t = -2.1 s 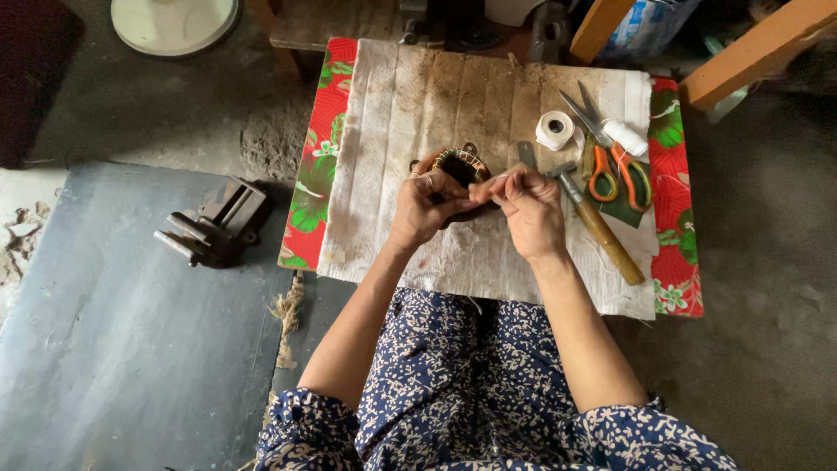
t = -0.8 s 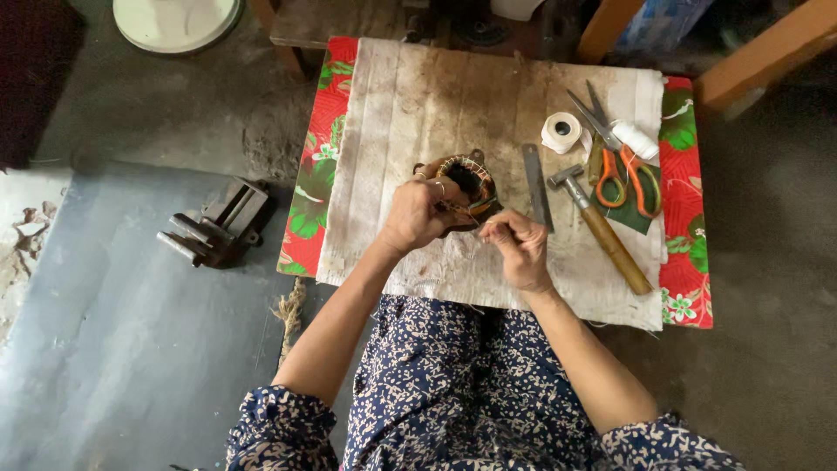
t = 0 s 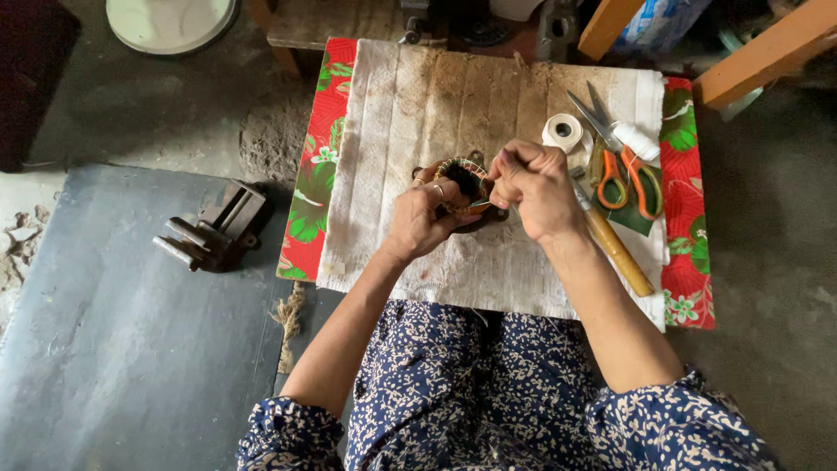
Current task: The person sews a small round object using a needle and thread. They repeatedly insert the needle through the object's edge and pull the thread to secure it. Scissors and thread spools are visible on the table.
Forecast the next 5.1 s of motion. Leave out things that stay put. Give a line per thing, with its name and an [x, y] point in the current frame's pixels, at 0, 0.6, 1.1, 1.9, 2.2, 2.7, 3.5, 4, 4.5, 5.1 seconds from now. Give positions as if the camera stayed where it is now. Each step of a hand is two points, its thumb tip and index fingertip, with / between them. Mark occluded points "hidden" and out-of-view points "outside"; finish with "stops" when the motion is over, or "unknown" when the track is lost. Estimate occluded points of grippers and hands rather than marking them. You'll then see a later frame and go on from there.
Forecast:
round motor stator with copper windings: [459, 191] [467, 204] [469, 203] [472, 202] [477, 201] [454, 194] stops
white thread with needle: [480, 204] [474, 246] [489, 222] [489, 245] [505, 237] [460, 210] [468, 195] [467, 199] stops
left hand: [475, 219]/[458, 207] [467, 237]/[462, 219] [478, 232]/[468, 217] [478, 225]/[482, 225] [475, 226]/[480, 221] [448, 195]/[441, 191] [463, 174]/[452, 179] [464, 179]/[453, 181] [459, 173]/[451, 177] [457, 173]/[448, 178]
right hand: [502, 153]/[498, 179] [456, 280]/[454, 284] [528, 186]/[522, 205] [484, 294]/[497, 297] [536, 211]/[535, 200] [471, 203]/[469, 176] [470, 192]/[473, 170] [479, 193]/[490, 194] [473, 195]/[474, 162] [478, 184]/[474, 173]

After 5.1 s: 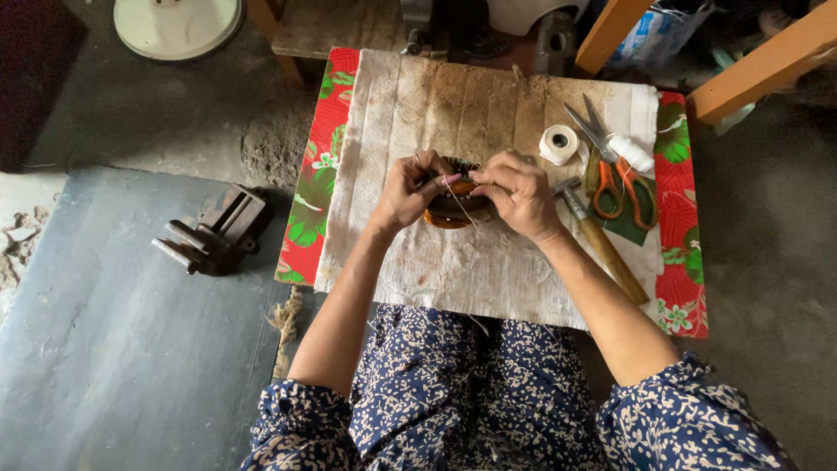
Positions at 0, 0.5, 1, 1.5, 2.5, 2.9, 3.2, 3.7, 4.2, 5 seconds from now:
round motor stator with copper windings: [454, 194] [455, 196] [452, 194] [454, 193] [461, 210] stops
white thread with needle: [460, 205] [460, 206] [460, 202] [471, 202] [466, 243] stops
left hand: [454, 179]/[446, 183] [456, 182]/[447, 186] [461, 179]/[452, 183] [461, 170]/[453, 175] [462, 227]/[462, 223] stops
right hand: [476, 190]/[472, 178] [475, 196]/[476, 182] [469, 194]/[471, 176] [468, 199]/[486, 184] [524, 173]/[510, 168] [474, 159]/[468, 172] [448, 170]/[464, 174] [450, 170]/[464, 178] [491, 221]/[475, 206] [494, 222]/[475, 210]

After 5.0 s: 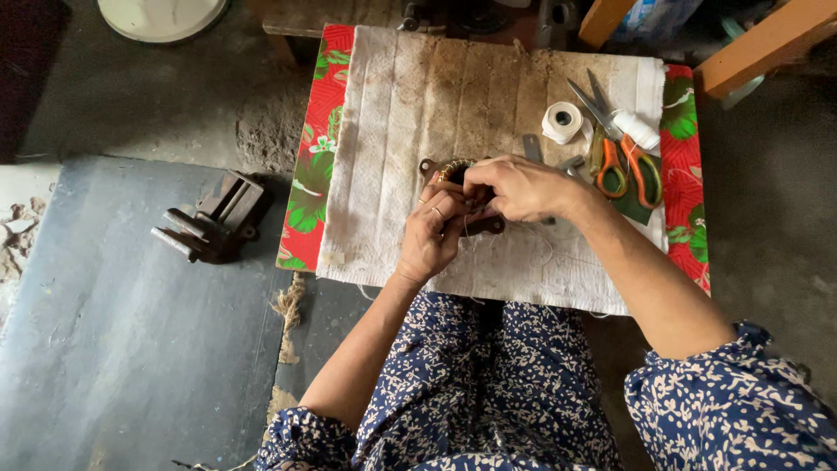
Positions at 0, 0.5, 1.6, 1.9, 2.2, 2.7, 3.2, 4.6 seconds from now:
white thread with needle: [466, 226] [466, 227] [467, 201] [464, 198] [466, 195] [466, 194] [488, 222] [481, 212]
left hand: [462, 214]/[464, 212] [460, 217]/[465, 211] [467, 179]/[457, 177] [465, 177]/[457, 175] [466, 173]/[457, 173] [466, 169]/[456, 170] [465, 170]/[457, 171] [466, 179]/[457, 178]
right hand: [496, 206]/[477, 194] [497, 199]/[482, 200] [550, 202]/[552, 189] [516, 210]/[523, 209] [505, 213]/[523, 218] [535, 207]/[535, 210] [514, 216]/[515, 213] [510, 226]/[520, 236]

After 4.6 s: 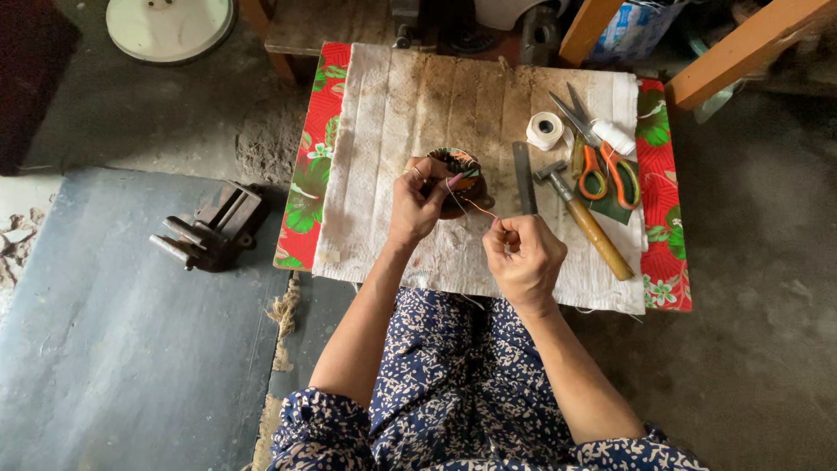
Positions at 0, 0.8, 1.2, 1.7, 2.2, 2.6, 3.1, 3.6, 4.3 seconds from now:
white thread with needle: [469, 209] [467, 213] [462, 219] [463, 222] [464, 222] [459, 219] [538, 180] [536, 217] [469, 223]
left hand: [455, 181]/[447, 180] [456, 185]/[450, 181] [460, 212]/[459, 200] [458, 217]/[458, 204] [459, 218]/[462, 204] [456, 213]/[459, 203] stops
right hand: [496, 221]/[506, 229] [483, 222]/[491, 228] [467, 232]/[473, 235] [467, 218]/[479, 214] [462, 184]/[455, 184] [457, 191]/[472, 200] [654, 130]/[664, 121] [628, 158]/[636, 151] [485, 230]/[479, 221]

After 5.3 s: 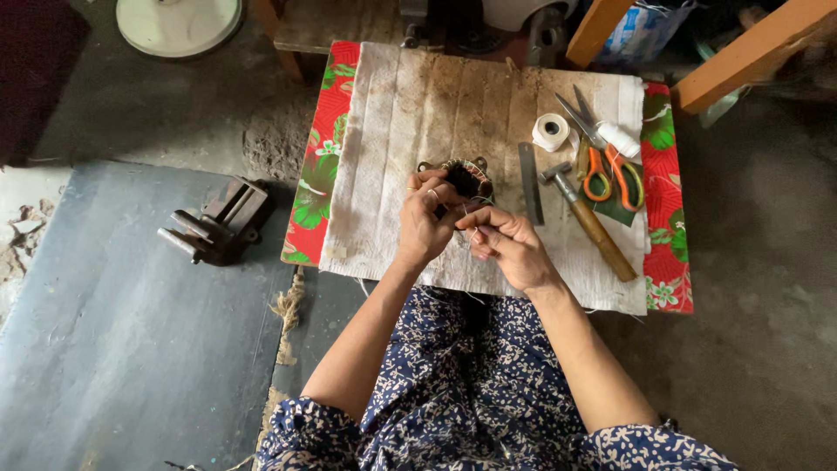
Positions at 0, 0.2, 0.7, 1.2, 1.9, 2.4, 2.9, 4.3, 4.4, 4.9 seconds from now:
white thread with needle: [471, 217] [470, 221] [533, 217] [595, 269] [503, 198] [518, 217] [481, 203] [480, 216] [487, 210] [474, 205]
right hand: [480, 229]/[464, 226] [494, 230]/[476, 231] [630, 210]/[608, 210] [716, 137]/[707, 136] [550, 204]/[539, 221] [580, 192]/[575, 207] [480, 227]/[499, 186] [484, 225]/[498, 204] [491, 222]/[497, 213] [500, 165]/[491, 180]

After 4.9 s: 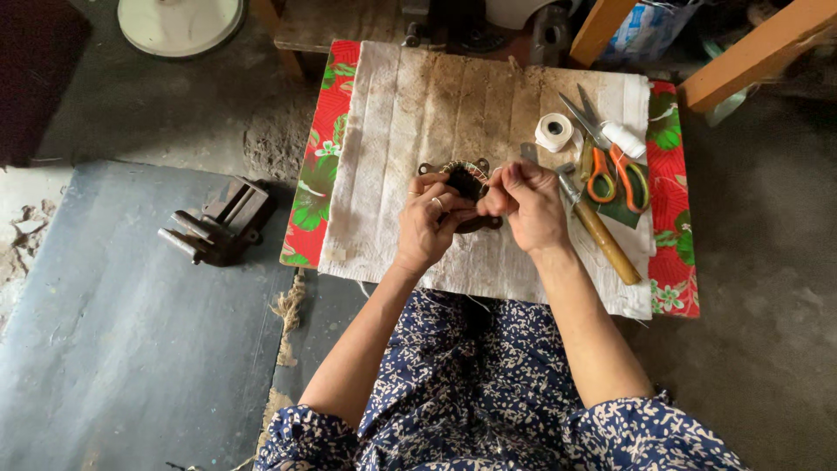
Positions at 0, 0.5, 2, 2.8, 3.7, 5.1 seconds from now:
white thread with needle: [479, 209] [476, 198] [473, 199] [472, 229] [489, 190] [479, 210]
right hand: [505, 169]/[496, 185] [482, 172]/[482, 191] [472, 148]/[473, 169] [444, 264]/[445, 273] [508, 120]/[505, 147] [487, 195]/[490, 184]

